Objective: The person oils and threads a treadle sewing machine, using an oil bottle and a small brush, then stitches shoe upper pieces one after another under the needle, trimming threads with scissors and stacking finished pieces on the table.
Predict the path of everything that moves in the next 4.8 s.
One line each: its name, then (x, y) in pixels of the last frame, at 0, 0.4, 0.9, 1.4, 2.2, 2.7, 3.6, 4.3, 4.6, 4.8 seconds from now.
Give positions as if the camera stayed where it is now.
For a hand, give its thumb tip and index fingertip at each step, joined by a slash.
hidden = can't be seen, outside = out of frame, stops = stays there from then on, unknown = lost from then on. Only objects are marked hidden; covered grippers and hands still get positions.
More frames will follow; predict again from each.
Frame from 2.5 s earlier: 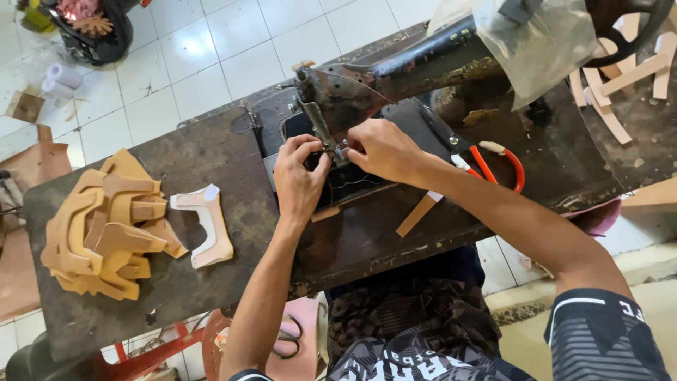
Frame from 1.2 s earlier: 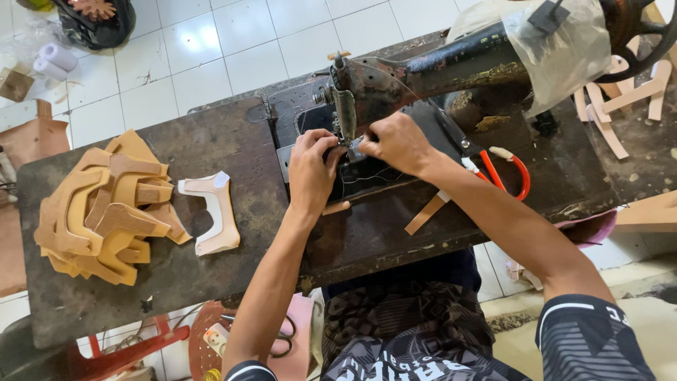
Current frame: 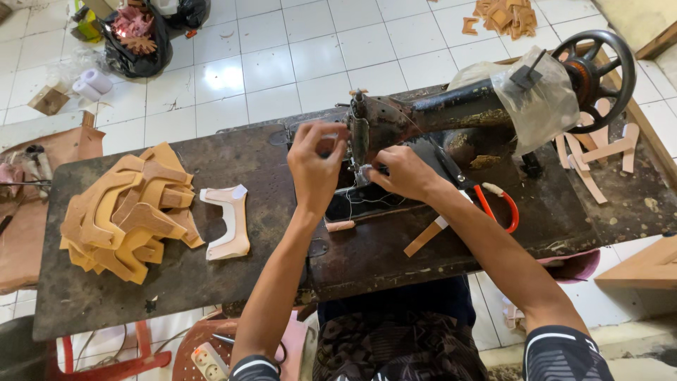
black sewing machine handwheel: (592, 80) (592, 80) (592, 80) (592, 80) (595, 67) (585, 79) stops
white sewing thread: (365, 197) (379, 178) (384, 185) (380, 198) (372, 192) (360, 190) (371, 196) (365, 193) (356, 198) (349, 202)
left hand: (344, 137)/(343, 127) (331, 165)/(326, 163) (351, 185)/(346, 175) (380, 207)/(375, 200) (388, 216)/(387, 207) (391, 220)/(392, 209) (386, 224)/(390, 223) (368, 216)/(366, 204) (373, 230)/(368, 214) (357, 234)/(348, 226)
right hand: (370, 174)/(377, 167) (399, 174)/(398, 171) (447, 185)/(438, 195) (408, 195)/(398, 195) (622, 43)/(619, 40) (363, 177)/(374, 167) (399, 199)/(389, 203) (388, 201)/(384, 211) (370, 203)/(371, 206) (350, 214)/(355, 215)

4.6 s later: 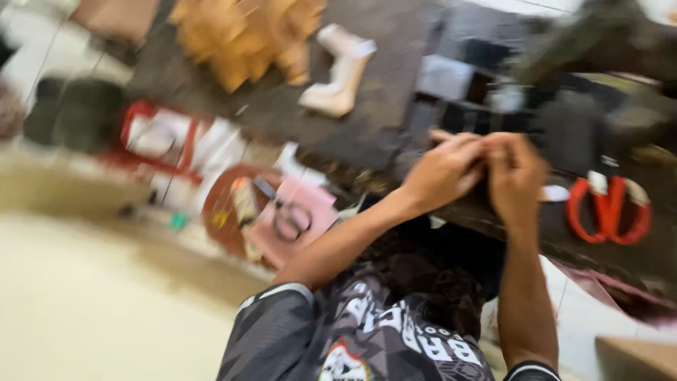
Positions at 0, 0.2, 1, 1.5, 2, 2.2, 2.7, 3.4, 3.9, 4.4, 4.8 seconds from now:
clear oil bottle with green cap: (203, 220) (203, 220) (201, 221) (188, 199) (452, 169) (473, 187) (426, 212) (442, 182) (437, 178) (418, 202) (413, 205)
white sewing thread: (484, 127) (473, 128) (444, 124) (450, 126) (472, 132) (480, 134) (481, 132) hidden hidden hidden hidden
left hand: (477, 169)/(485, 150) (457, 164)/(453, 152) (207, 208)/(178, 223) (201, 193)/(174, 190) (460, 191)/(456, 155) (471, 160)/(473, 142) (435, 121)/(433, 90) (440, 130)/(443, 100) (438, 128)/(442, 99) (434, 128)/(438, 101) (427, 128)/(435, 102)
right hand: (495, 140)/(490, 145) (466, 141)/(468, 145) (384, 150)/(387, 139) (384, 157)/(386, 147) (426, 206)/(455, 155) (452, 206)/(465, 177) (442, 217)/(424, 190) (467, 173)/(442, 154) (461, 170)/(438, 152) (434, 202)/(412, 184) (424, 210)/(407, 189)

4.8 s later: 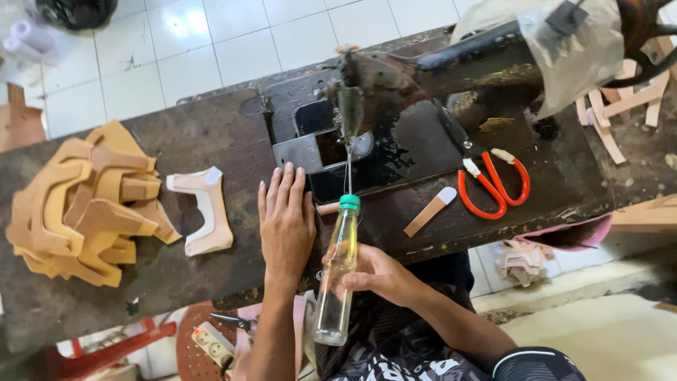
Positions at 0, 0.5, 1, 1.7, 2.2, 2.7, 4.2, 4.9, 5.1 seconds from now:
clear oil bottle with green cap: (338, 273) (320, 242) (346, 278) (357, 258) (359, 248) (354, 260) (233, 147) stops
left hand: (308, 195)/(299, 170) (308, 192)/(298, 168) (313, 198)/(305, 179) (329, 142)/(326, 110) (326, 143)/(322, 116) (331, 156)/(321, 141) (383, 198)/(382, 188) (539, 243)/(538, 229) (534, 243)/(545, 224)
right hand: (346, 280)/(326, 258) (341, 231)/(315, 225) (353, 297)/(344, 267) (362, 259)/(339, 248) (365, 243)/(339, 240) (360, 255)/(336, 249) (538, 239)/(542, 240) (548, 250)/(542, 243) (560, 247)/(551, 229)

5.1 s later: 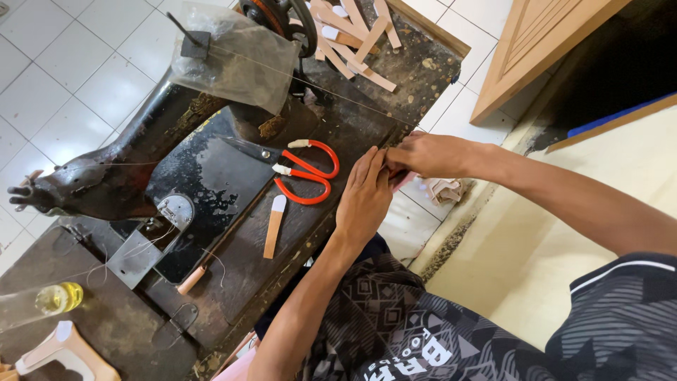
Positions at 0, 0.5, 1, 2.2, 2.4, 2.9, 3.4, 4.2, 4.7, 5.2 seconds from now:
red toothbrush: hidden (408, 164) (430, 134) (458, 125) (471, 117) (512, 71) (265, 200) (198, 200) (192, 190) (191, 197)
white sewing thread: (114, 265) (114, 265) (114, 265) (114, 265) (114, 265) (114, 265) (114, 265) (165, 230) stops
left hand: (386, 186)/(383, 166) (400, 175)/(388, 164) (403, 173)/(387, 140) (422, 162)/(410, 130) (415, 159)/(416, 152) (399, 177)/(398, 165) (250, 226)/(234, 217) (172, 233)/(165, 238) (175, 232)/(171, 240) (174, 237)/(169, 246)
right hand: (410, 173)/(395, 165) (414, 173)/(410, 161) (466, 104)/(463, 102) (491, 128)/(472, 146) (509, 119)/(482, 142) (544, 101)/(510, 107) (284, 205)/(268, 189) (217, 195)/(199, 193) (211, 198)/(200, 194) (206, 193)/(197, 191)

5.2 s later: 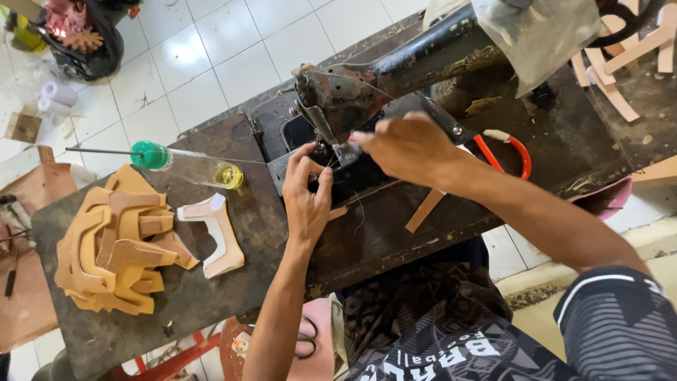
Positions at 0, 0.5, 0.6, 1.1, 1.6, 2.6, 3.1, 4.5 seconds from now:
red toothbrush: (358, 140) (356, 143) (360, 132) (355, 145) (351, 167) (356, 139) stops
white sewing thread: (330, 162) (331, 162) (332, 162) (330, 165) (273, 162) stops
left hand: (327, 170)/(319, 175) (327, 172)/(319, 179) (327, 173)/(318, 180) (323, 175)/(316, 180) (317, 164)/(315, 162) (315, 153)/(315, 158) (313, 153)/(313, 161) (314, 156)/(315, 150)
right hand: (374, 142)/(363, 136) (370, 145)/(386, 148) (369, 141)/(380, 141) (379, 153)/(362, 141) (382, 175)/(359, 154) (381, 158)/(372, 150) (367, 141)/(365, 136) (370, 146)/(371, 148)

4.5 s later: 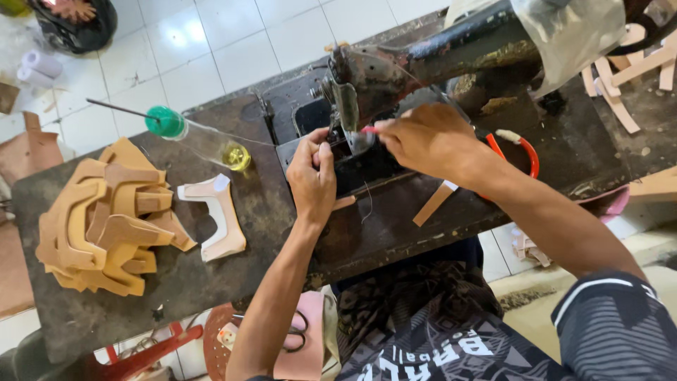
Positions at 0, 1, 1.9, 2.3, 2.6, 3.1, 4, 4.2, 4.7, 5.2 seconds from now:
red toothbrush: (372, 130) (354, 163) (343, 161) (338, 156) (352, 164) (346, 180) (344, 159) (342, 156) (372, 155) (366, 135)
left hand: (323, 145)/(325, 138) (324, 142)/(320, 145) (318, 146)/(301, 171) (320, 145)/(305, 168) (317, 143)/(306, 166) (319, 144)/(306, 168) (319, 143)/(306, 165) (321, 141)/(308, 162) (320, 141)/(306, 164) (325, 140)/(313, 160)
right hand: (382, 138)/(381, 141) (359, 179)/(354, 151) (345, 188)/(342, 158) (346, 194)/(345, 162) (353, 189)/(352, 161) (357, 210)/(355, 176) (344, 180)/(344, 153) (354, 190)/(352, 162) (383, 177)/(381, 164) (378, 133)/(385, 142)

